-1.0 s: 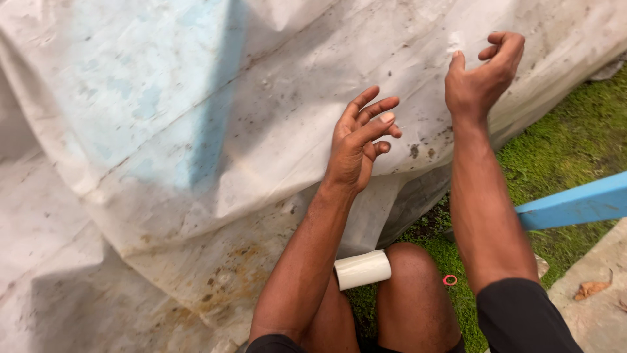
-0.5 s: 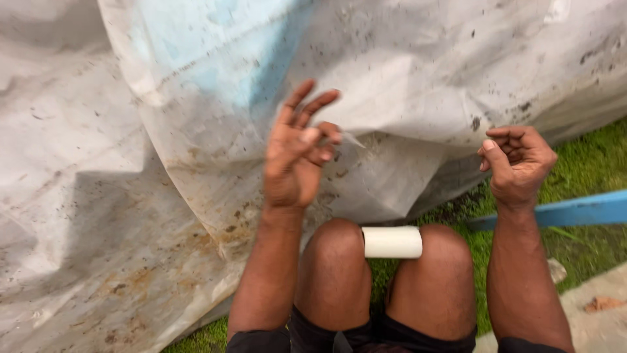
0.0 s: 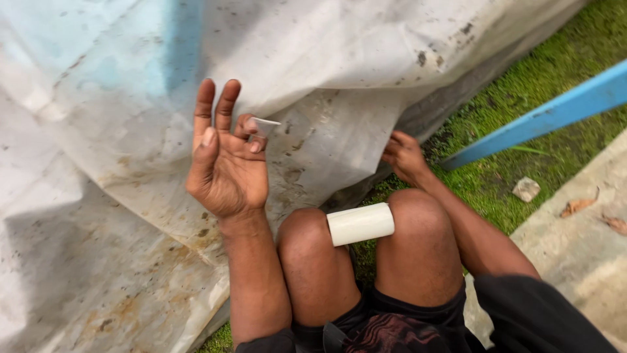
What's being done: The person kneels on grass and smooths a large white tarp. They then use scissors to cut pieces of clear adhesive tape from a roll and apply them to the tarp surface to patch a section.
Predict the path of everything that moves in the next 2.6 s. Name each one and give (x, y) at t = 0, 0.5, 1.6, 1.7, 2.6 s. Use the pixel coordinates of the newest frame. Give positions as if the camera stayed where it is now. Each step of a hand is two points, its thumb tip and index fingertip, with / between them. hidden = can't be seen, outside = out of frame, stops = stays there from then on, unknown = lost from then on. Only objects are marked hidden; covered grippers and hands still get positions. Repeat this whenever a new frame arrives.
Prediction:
large white tarp: (260, 74) (261, 78) (264, 81) (264, 80) (272, 81)
piece of clear tape: (264, 126) (259, 131) (244, 111) (246, 112) (281, 110)
left hand: (210, 138)/(206, 83) (211, 144)/(198, 96) (200, 123)/(179, 80) (202, 125)/(183, 80) (248, 116)/(219, 69)
right hand: (380, 136)/(372, 126) (395, 135)/(377, 125) (423, 183)/(411, 155) (428, 183)/(413, 154) (411, 116)/(421, 100)

